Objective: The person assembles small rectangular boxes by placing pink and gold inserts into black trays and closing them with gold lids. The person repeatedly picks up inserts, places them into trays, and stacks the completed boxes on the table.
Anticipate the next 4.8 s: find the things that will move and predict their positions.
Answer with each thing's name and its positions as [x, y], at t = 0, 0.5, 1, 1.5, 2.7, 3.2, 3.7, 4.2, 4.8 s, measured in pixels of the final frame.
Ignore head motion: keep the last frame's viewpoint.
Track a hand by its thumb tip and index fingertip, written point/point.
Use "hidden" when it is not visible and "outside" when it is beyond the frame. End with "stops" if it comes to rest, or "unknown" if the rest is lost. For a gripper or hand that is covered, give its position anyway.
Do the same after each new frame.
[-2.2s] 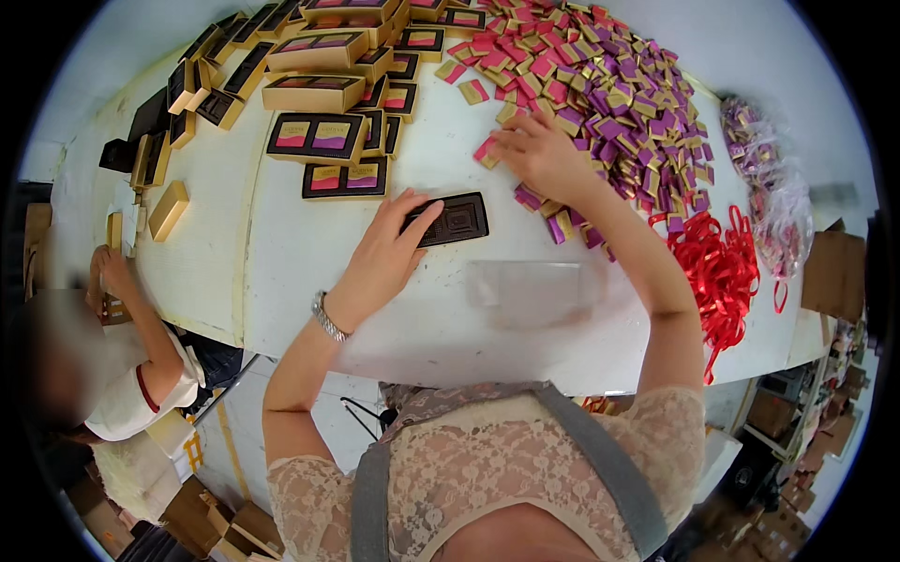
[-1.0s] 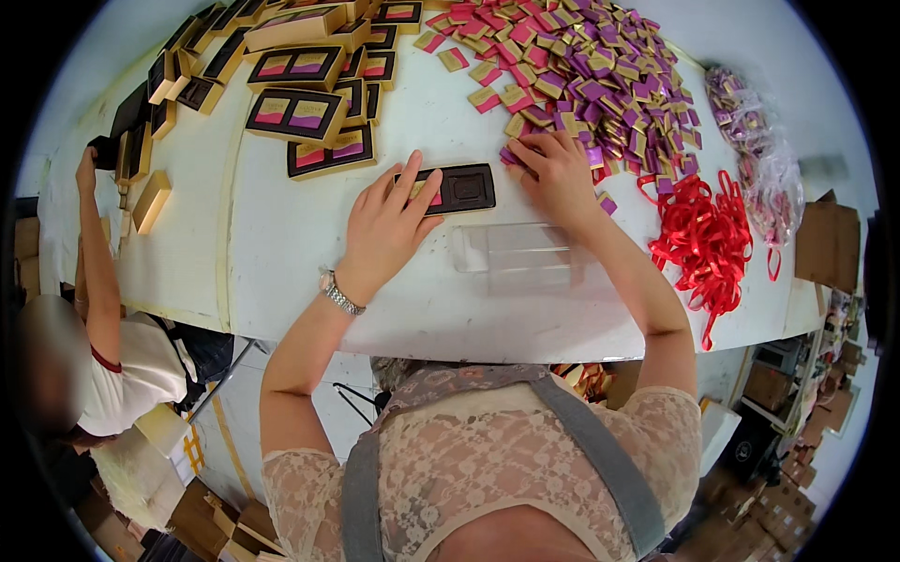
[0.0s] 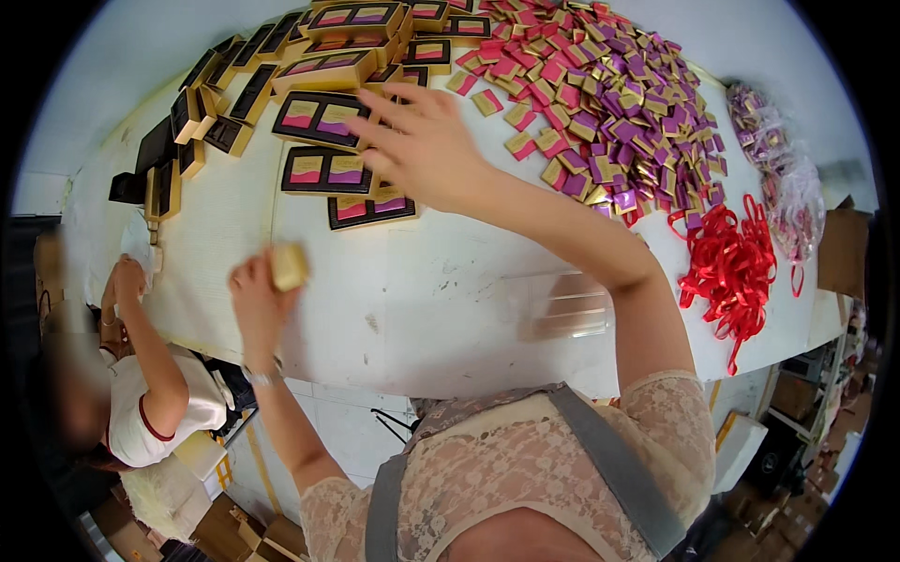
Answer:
gold box with black tray: [288, 266] [435, 242] [468, 235] [471, 244] [320, 100] stops
gold box with black tray: hidden hidden hidden hidden [417, 299] [466, 270] [483, 284] [497, 276] [498, 274]
pink and gold insert: [520, 145] [503, 205] [480, 230] [459, 253] [296, 103] stops
purple and gold insert: hidden hidden hidden [517, 233] [335, 101] stops
pink and gold insert: hidden hidden hidden hidden [538, 212] [525, 214] [513, 215] [479, 283] [481, 277]
left hand: [293, 284]/[260, 247] [438, 276]/[407, 230] [450, 272]/[446, 228] [451, 274]/[453, 239] [410, 325]/[419, 294] [460, 295]/[448, 242] [468, 311]/[450, 249] [472, 305]/[484, 271] [473, 302]/[482, 265]
right hand: [390, 150]/[369, 124] [504, 216]/[492, 205] [471, 280]/[457, 256] [526, 252]/[519, 235] [528, 192]/[527, 176] [501, 263]/[482, 260] [521, 213]/[514, 197] [540, 257]/[545, 240] [520, 265]/[525, 250]

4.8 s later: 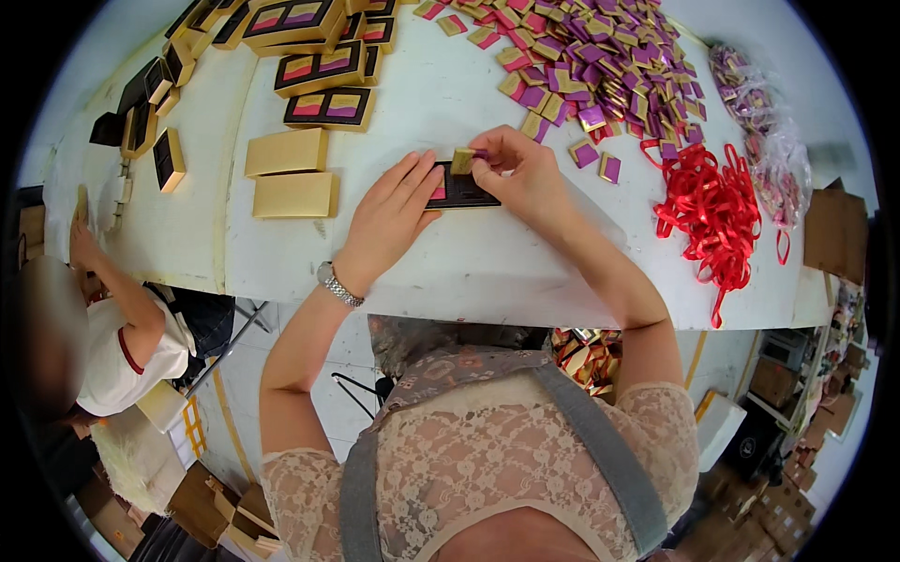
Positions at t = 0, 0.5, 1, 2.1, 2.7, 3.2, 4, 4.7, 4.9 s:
gold box with black tray: [457, 184] [450, 185] [340, 134] [314, 100] [314, 100] [314, 100] [314, 100] hidden hidden
gold box with black tray: [169, 159] [169, 159] [158, 160] [442, 188] [451, 171] [425, 161] [341, 149] [287, 85] [287, 85]
gold box with black tray: hidden hidden hidden hidden hidden hidden [180, 59] [406, 195] [439, 169]
pink and gold insert: [437, 184] [437, 185] [315, 133] [291, 101] [291, 101] [291, 101] [291, 101] hidden hidden
purple and gold insert: [468, 160] [465, 183] [361, 131] [328, 95] [328, 95] [328, 95] [328, 95] hidden hidden
purple and gold insert: hidden hidden hidden [535, 138] [431, 175] [405, 167] [332, 159] [268, 93] [268, 93]
pink and gold insert: hidden hidden hidden hidden [508, 63] [472, 105] [339, 125] [300, 74] [300, 74]
pink and gold insert: hidden hidden hidden hidden hidden hidden hidden [489, 41] [455, 100]
left hand: [430, 215]/[438, 169] [435, 215]/[440, 169] [193, 158]/[171, 151] [417, 216]/[423, 193] [427, 204]/[435, 167] [405, 198]/[407, 157] [194, 70]/[170, 65] [368, 225]/[371, 169] [417, 210]/[418, 147]
right hand: [477, 166]/[483, 152] [476, 214]/[469, 179] [385, 160]/[370, 118] [528, 141]/[530, 125] [511, 100]/[492, 88] [485, 121]/[466, 103] [408, 206]/[404, 167] [509, 64]/[490, 47] [477, 125]/[458, 102]

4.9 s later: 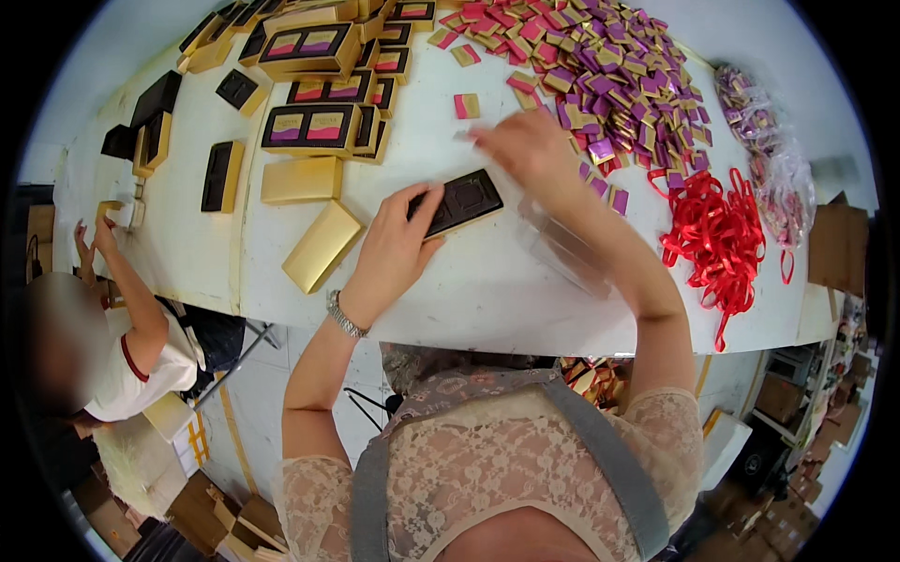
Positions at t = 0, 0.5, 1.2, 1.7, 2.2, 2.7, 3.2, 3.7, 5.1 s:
gold box with black tray: [457, 202] [471, 206] [466, 218] [327, 169] [313, 117] stops
gold box with black tray: [221, 176] [221, 176] [221, 176] [327, 264] [456, 240] [467, 216] [483, 210] [474, 213] [333, 173]
pink and gold insert: [475, 135] [449, 214] [447, 220] [311, 167] [341, 170] stops
purple and gold insert: hidden [549, 157] [487, 218] [348, 172] [383, 171] [383, 171] [383, 171] [383, 171] hidden
pink and gold insert: [467, 105] [467, 105] [467, 105] [467, 105] [497, 137] [448, 226] [463, 220] [459, 221] [272, 162]
purple and gold insert: hidden hidden hidden hidden hidden hidden hidden [488, 211] [352, 169]
left hand: [434, 241]/[437, 180] [440, 238]/[454, 202] [279, 168]/[253, 141] [346, 271]/[306, 234] [446, 261]/[437, 200] [455, 246]/[437, 181] [457, 245]/[468, 207] [454, 246]/[464, 207] [247, 116]/[225, 94]
right hand: [496, 159]/[478, 137] [542, 177]/[532, 159] [490, 239]/[483, 202] [359, 178]/[352, 147] [498, 134]/[503, 119] [465, 261]/[460, 227] [538, 121]/[539, 111] [498, 218]/[485, 193] [364, 203]/[361, 161]

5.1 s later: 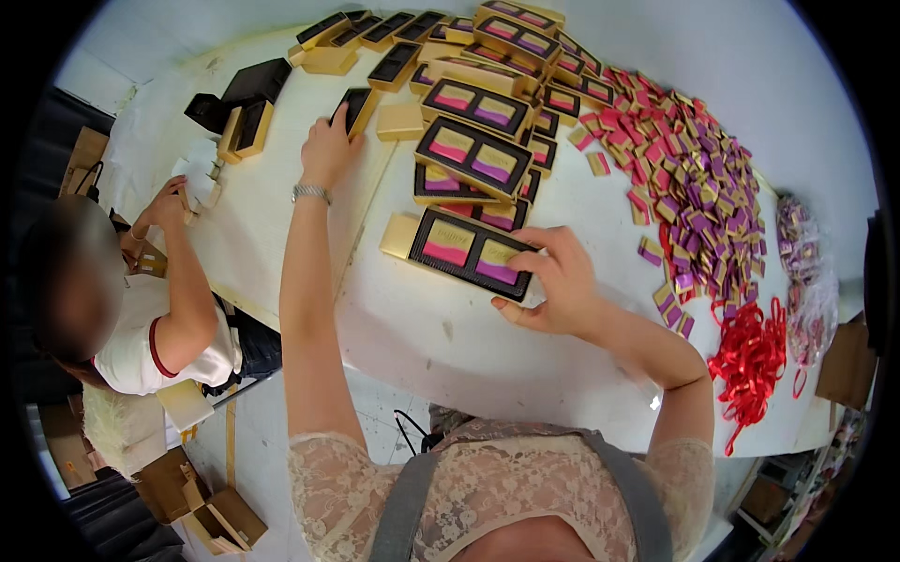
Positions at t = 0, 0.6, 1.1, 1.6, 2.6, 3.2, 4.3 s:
gold box with black tray: [471, 253] [435, 32] hidden hidden hidden hidden hidden
gold box with black tray: [352, 112] [350, 188] [350, 188] [350, 188] [481, 333] [578, 304] [576, 304]
plain gold box: [401, 235] [401, 235] [401, 235] [401, 235] [401, 235] [401, 235] [468, 280]
gold box with black tray: [394, 65] [402, 66] [375, 123] [384, 226] stops
plain gold box: [328, 60] [328, 60] [312, 115] [338, 215] stops
gold box with black tray: hidden hidden [338, 57] [368, 165] stops
gold box with black tray: hidden hidden hidden [333, 64] [398, 154] stops
gold box with black tray: [252, 126] [252, 126] [252, 126] [277, 108] [345, 193] stops
purple and gold insert: hidden hidden hidden hidden hidden [606, 283] [562, 301]
left hand: [360, 141]/[341, 110] [409, 56]/[409, 41] [373, 124]/[373, 100] [298, 116]/[273, 100] [379, 228]/[341, 186] [561, 329]/[570, 275] [496, 317]/[508, 268]
right hand: [498, 294]/[515, 260] [412, 18]/outside [381, 87]/[381, 70] [323, 94]/[322, 65] [497, 370]/[483, 347] [609, 299]/[607, 283] [596, 329]/[600, 305]

